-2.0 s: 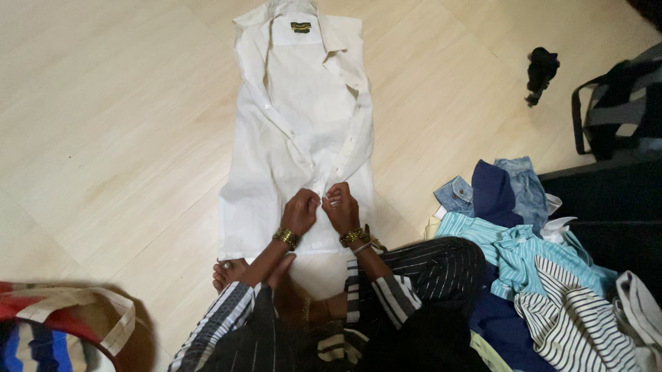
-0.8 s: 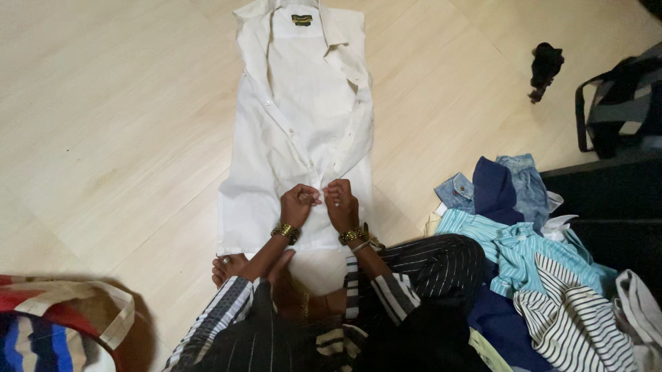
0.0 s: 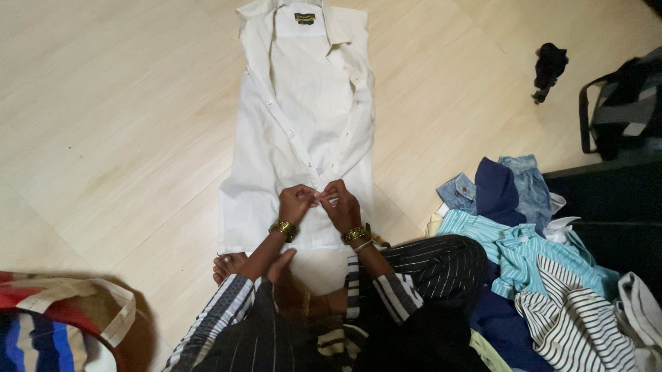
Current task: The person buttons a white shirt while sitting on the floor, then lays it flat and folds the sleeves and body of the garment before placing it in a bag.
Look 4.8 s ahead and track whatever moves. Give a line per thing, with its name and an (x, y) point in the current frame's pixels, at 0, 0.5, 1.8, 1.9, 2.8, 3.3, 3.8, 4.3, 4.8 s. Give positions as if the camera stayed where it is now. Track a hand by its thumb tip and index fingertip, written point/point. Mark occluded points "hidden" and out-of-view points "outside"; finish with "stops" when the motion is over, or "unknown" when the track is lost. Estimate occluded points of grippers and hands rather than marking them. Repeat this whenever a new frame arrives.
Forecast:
left hand: (318, 192)/(316, 193) (311, 194)/(309, 190) (311, 199)/(310, 189) (311, 197)/(310, 190) (310, 200)/(304, 199) (311, 201)/(305, 198) (315, 201)/(312, 190) (318, 223)/(319, 219) (317, 187)/(316, 184)
right hand: (319, 196)/(329, 188) (314, 198)/(327, 189) (316, 200)/(323, 191) (317, 199)/(323, 190) (318, 201)/(324, 190) (326, 205)/(330, 207) (334, 186)/(330, 185) (322, 189)/(331, 183) (334, 192)/(340, 191)

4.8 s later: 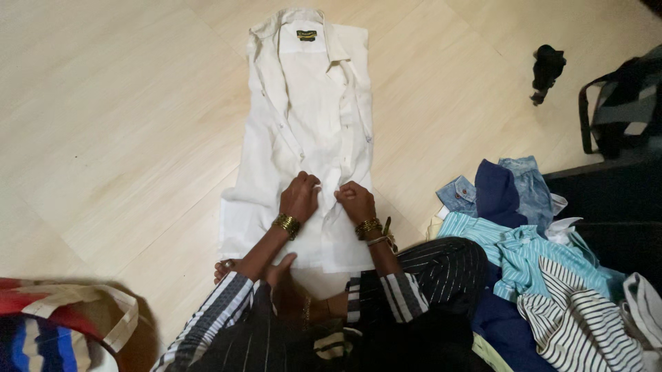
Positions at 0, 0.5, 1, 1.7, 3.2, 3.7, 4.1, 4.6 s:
right hand: (335, 194)/(341, 192) (334, 191)/(337, 187) (325, 193)/(330, 188) (322, 194)/(324, 192) (320, 197)/(323, 194) (318, 198)/(326, 201) stops

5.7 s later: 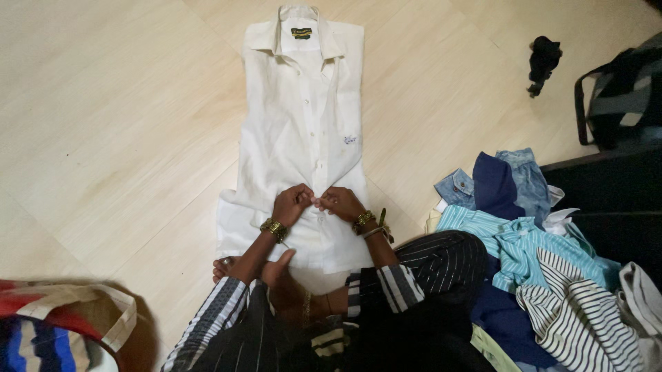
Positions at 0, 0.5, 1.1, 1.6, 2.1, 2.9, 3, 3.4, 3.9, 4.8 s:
white button-up shirt: (301, 149) (300, 149) (307, 170) stops
left hand: (312, 199)/(310, 199) (314, 202)/(310, 201) (323, 226)/(319, 226) (319, 197)/(322, 188) (318, 194)/(314, 192) (315, 192)/(311, 190) (315, 191)/(309, 189) (311, 189)/(304, 190) (308, 193)/(298, 196) (311, 193)/(301, 191)
right hand: (318, 200)/(322, 203) (327, 202)/(329, 200) (319, 202)/(327, 188) (331, 194)/(336, 192) (329, 189)/(335, 184) (319, 193)/(329, 187) (320, 192)/(330, 187) (318, 191)/(327, 190) (316, 194)/(323, 193) (312, 195)/(323, 190)

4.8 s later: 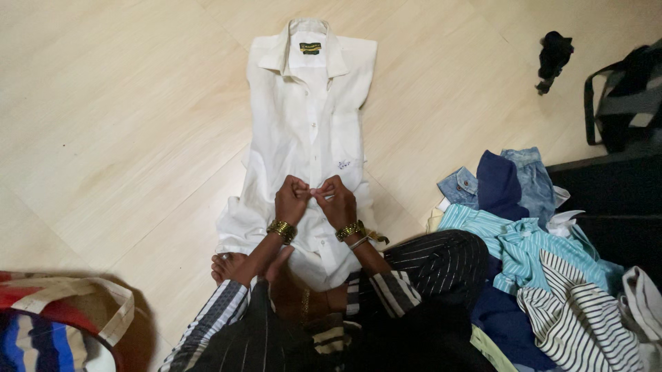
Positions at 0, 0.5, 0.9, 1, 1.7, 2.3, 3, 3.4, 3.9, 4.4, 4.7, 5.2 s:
white button-up shirt: (305, 164) (304, 163) (303, 165) (303, 165) (304, 165) (305, 165) (309, 171) (310, 175) (312, 185) stops
left hand: (313, 190)/(302, 187) (308, 191)/(297, 192) (307, 193)/(296, 195) (307, 192)/(297, 195) (308, 192)/(297, 195) (308, 192)/(302, 196) (318, 208)/(316, 206) (326, 228)/(324, 222) (328, 240)/(325, 233) (324, 217)/(322, 219) (324, 183)/(319, 187) (317, 182)/(318, 183)
right hand: (313, 192)/(325, 187) (315, 194)/(325, 187) (315, 194)/(321, 187) (315, 193)/(320, 187) (311, 196)/(316, 191) (313, 194)/(319, 191) (321, 181)/(328, 174) (325, 174)/(330, 168) (325, 181)/(331, 183) (325, 186)/(328, 183) (328, 183)/(332, 181) (325, 184)/(327, 183)

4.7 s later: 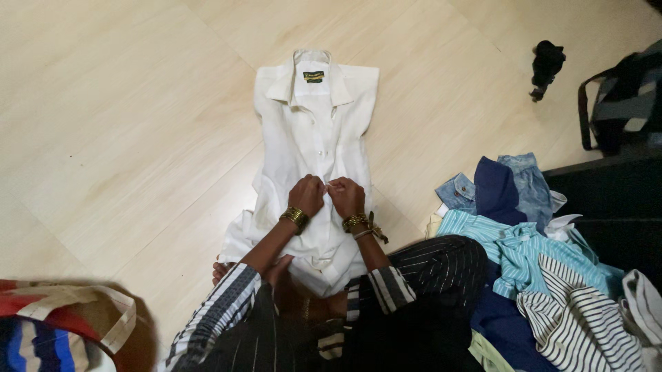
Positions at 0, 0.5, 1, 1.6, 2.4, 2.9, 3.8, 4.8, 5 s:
right hand: (328, 186)/(332, 184) (325, 187)/(327, 186) (325, 187)/(329, 184) (322, 193)/(322, 189) (322, 191)/(323, 185) (323, 192)/(321, 187) (316, 192)/(321, 189) stops

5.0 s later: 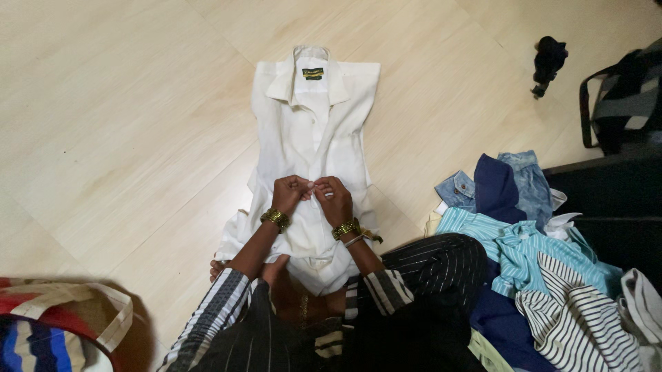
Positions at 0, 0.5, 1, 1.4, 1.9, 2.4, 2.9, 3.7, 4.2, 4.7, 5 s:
left hand: (310, 182)/(310, 185) (307, 181)/(309, 185) (309, 182)/(310, 187) (310, 184)/(310, 189) (309, 184)/(308, 185) (307, 185)/(307, 185) (308, 185)/(308, 187) (316, 197)/(315, 195) (331, 209)/(326, 208) (333, 179)/(330, 173) (328, 173)/(328, 174)
right hand: (315, 188)/(318, 183) (314, 188)/(317, 183) (311, 188)/(317, 185) (314, 187)/(316, 183) (314, 188)/(317, 183) (311, 188)/(317, 185) (314, 188)/(317, 188) (320, 180)/(330, 169) (335, 188)/(349, 173) (344, 182)/(349, 184) (359, 171)/(358, 170)

